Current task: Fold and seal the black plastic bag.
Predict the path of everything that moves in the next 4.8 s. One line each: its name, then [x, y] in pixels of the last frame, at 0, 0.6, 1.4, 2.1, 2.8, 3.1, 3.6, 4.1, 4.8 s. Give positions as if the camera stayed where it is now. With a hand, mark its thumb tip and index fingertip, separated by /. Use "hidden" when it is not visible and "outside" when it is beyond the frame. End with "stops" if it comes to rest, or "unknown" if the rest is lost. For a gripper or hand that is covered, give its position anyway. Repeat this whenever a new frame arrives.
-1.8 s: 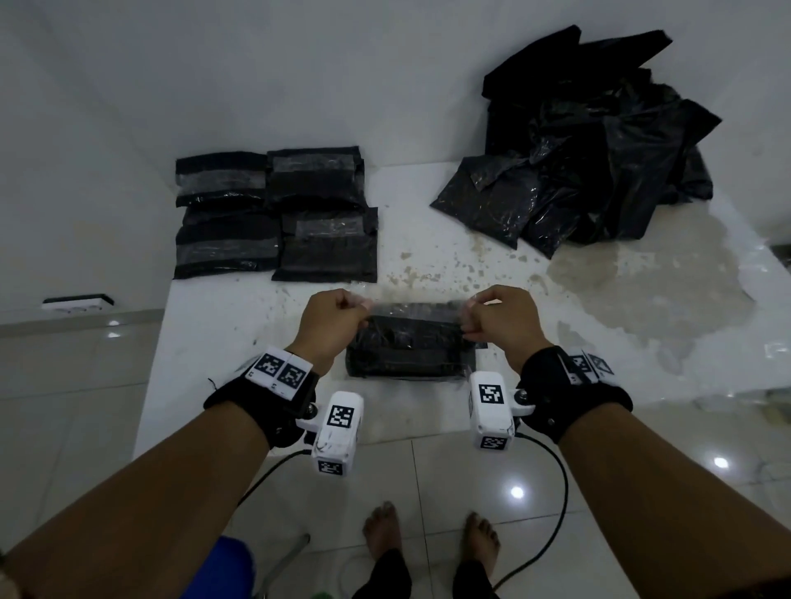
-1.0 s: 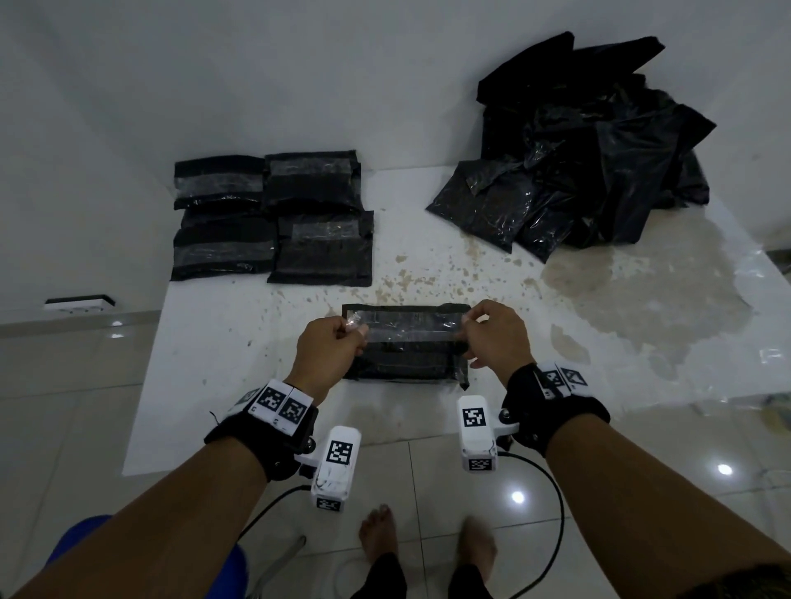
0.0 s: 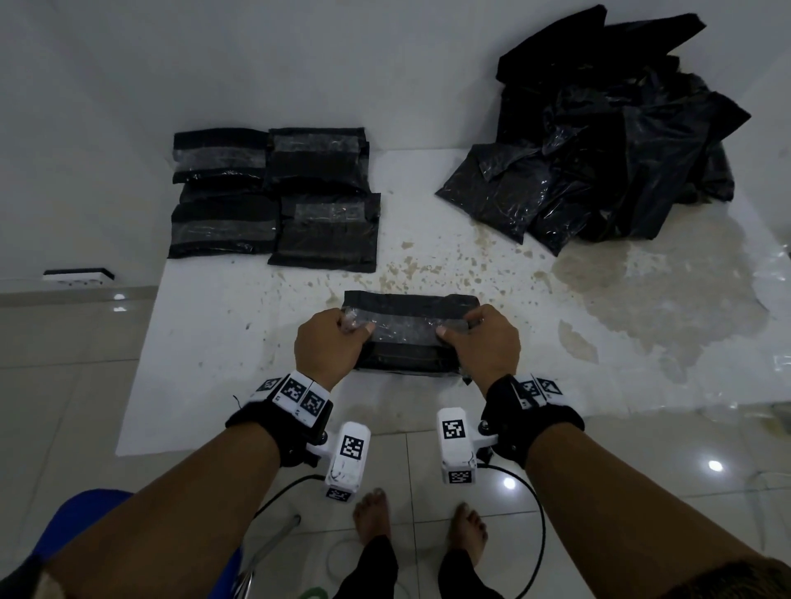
folded black plastic bag: [409, 332] [408, 332] [408, 332] [414, 337] [420, 340] [414, 299] [319, 244] [214, 200] [205, 204]
clear tape strip: [405, 329] [405, 338] [404, 340] [411, 345] [414, 348] [410, 305] [316, 251] [215, 208] [202, 205]
left hand: [370, 320]/[349, 341] [372, 330]/[352, 345] [364, 320]/[353, 346] [368, 321]/[357, 348] [367, 324]/[358, 352] [360, 295]/[360, 323] [225, 245]/[262, 265] [133, 274]/[156, 291] [205, 223]/[205, 248]
right hand: [438, 325]/[464, 320] [440, 337]/[470, 331] [441, 338]/[480, 329] [462, 342]/[480, 361] [467, 341]/[490, 358] [456, 303]/[465, 308] [354, 257]/[367, 254] [235, 218]/[258, 220] [295, 182]/[330, 205]

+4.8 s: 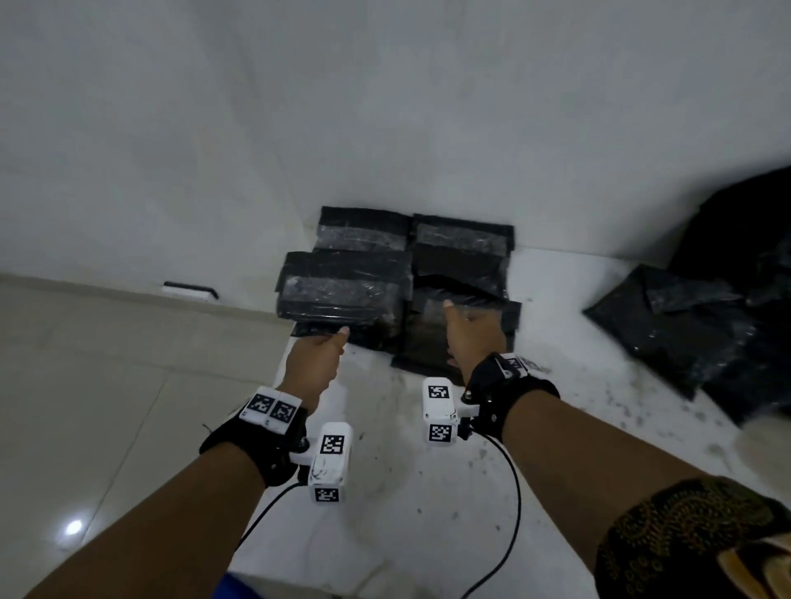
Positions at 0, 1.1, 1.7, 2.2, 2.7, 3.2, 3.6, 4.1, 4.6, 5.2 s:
black plastic bag: [661, 327] [647, 313] [660, 332] [648, 339] [577, 354] [570, 388] [582, 471] [596, 485] stops
left hand: [347, 326]/[344, 355] [527, 360]/[523, 381] [594, 293]/[587, 317] [606, 341]/[599, 346] [529, 307]/[535, 321] [520, 341]/[533, 353] [543, 424]/[557, 420] [564, 473]/[570, 460] [545, 460]/[551, 454] [557, 440]/[568, 443]
right hand: [447, 296]/[469, 313] [667, 340]/[666, 341] [705, 335]/[699, 337] [730, 359]/[728, 364] [642, 408]/[615, 394] [641, 450]/[606, 435] [666, 504]/[625, 489] [669, 513]/[655, 483] [675, 463]/[671, 456] [707, 436]/[703, 459]

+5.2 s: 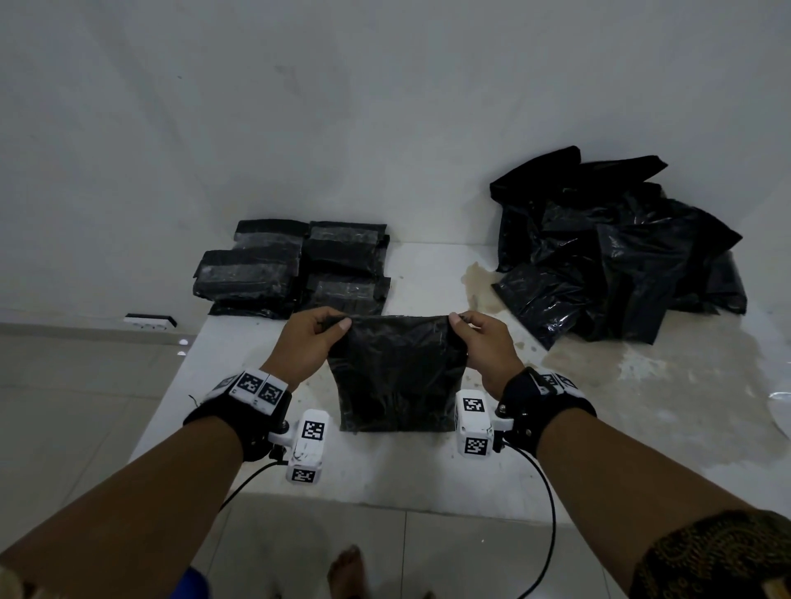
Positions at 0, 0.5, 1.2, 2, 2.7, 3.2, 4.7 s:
black plastic bag: [397, 373] [398, 376] [388, 361] [368, 394] [365, 368] stops
left hand: [346, 321]/[354, 324] [342, 322]/[353, 329] [329, 329]/[337, 327] [323, 339]/[326, 348] [330, 321]/[321, 333] [333, 341]/[323, 336] [331, 358]/[325, 351]
right hand: [451, 316]/[446, 329] [459, 320]/[447, 330] [449, 322]/[438, 331] [422, 339]/[416, 349] [405, 314]/[409, 324] [415, 338]/[419, 341] [408, 355]/[423, 356]

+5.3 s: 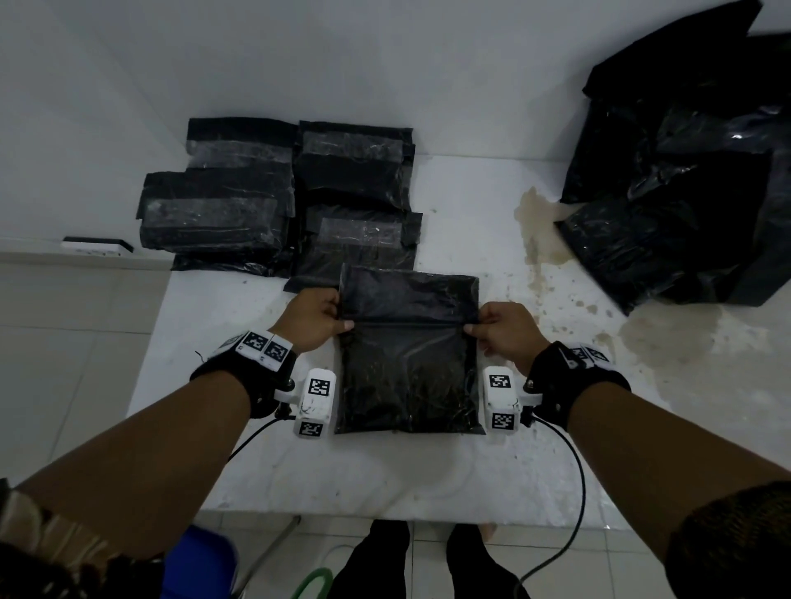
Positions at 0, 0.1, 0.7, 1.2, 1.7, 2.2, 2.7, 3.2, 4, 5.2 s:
black plastic bag: [409, 352] [409, 352] [409, 380] [411, 385] [411, 385] [411, 383] [409, 383] [410, 385] [409, 385] [491, 403]
left hand: [351, 327]/[351, 317] [350, 326]/[351, 316] [331, 336]/[346, 332] [325, 352]/[348, 355] [344, 328]/[355, 349] [345, 324]/[341, 341] [341, 325]/[335, 356] [370, 371]/[341, 377] [372, 385]/[338, 384] [447, 405]/[423, 420]
right hand: [468, 330]/[478, 332] [469, 331]/[477, 330] [484, 339]/[478, 335] [492, 348]/[475, 351] [459, 331]/[475, 357] [474, 327]/[492, 356] [475, 326]/[495, 355] [453, 365]/[510, 371] [449, 377]/[495, 392] [543, 394]/[575, 419]

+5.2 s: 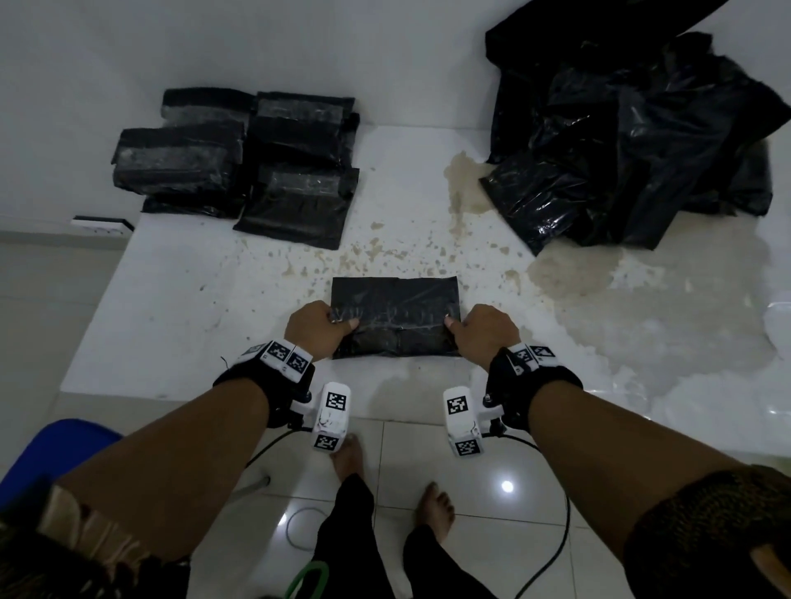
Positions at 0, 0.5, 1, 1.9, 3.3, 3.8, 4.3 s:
left hand: [356, 318]/[336, 331] [339, 295]/[326, 307] [348, 274]/[346, 278] [351, 321]/[342, 278] [375, 369]/[385, 315] stops
right hand: [447, 316]/[472, 335] [445, 282]/[471, 307] [435, 272]/[443, 280] [423, 304]/[467, 282] [509, 408]/[524, 368] [511, 419]/[514, 369] [512, 379]/[510, 360]

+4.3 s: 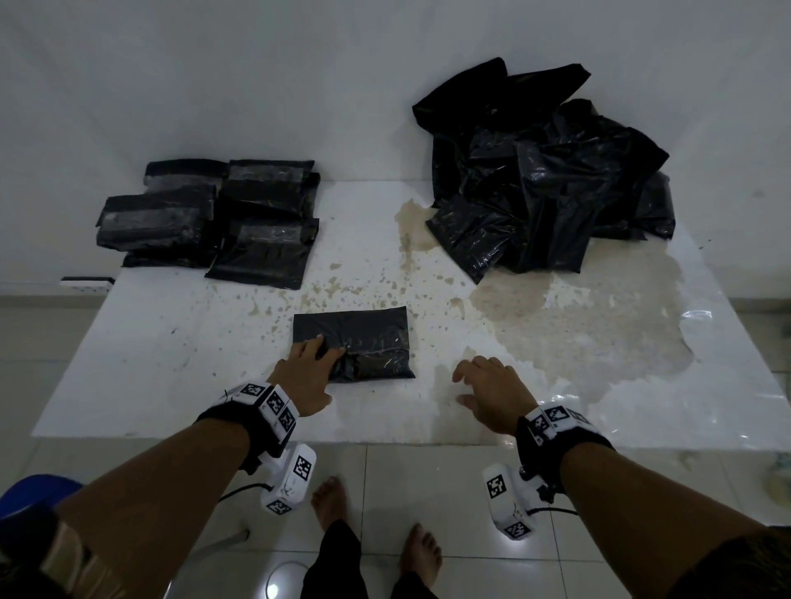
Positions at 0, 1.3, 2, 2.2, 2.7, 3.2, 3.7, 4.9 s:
clear tape strip: hidden hidden [443, 375] [455, 392] [447, 382] [456, 351] [444, 322] [327, 318]
left hand: [331, 397]/[339, 344] [331, 398]/[338, 344] [330, 399]/[338, 346] [331, 399]/[338, 345] [330, 399]/[338, 345] [325, 391]/[340, 343] [321, 372]/[341, 341] [294, 296]/[320, 341]
right hand: [455, 394]/[453, 377] [438, 365]/[458, 378] [430, 358]/[448, 367] [443, 388]/[446, 373] [452, 368]/[451, 373] [457, 332]/[455, 336] [448, 291]/[446, 295] [357, 288]/[355, 293]

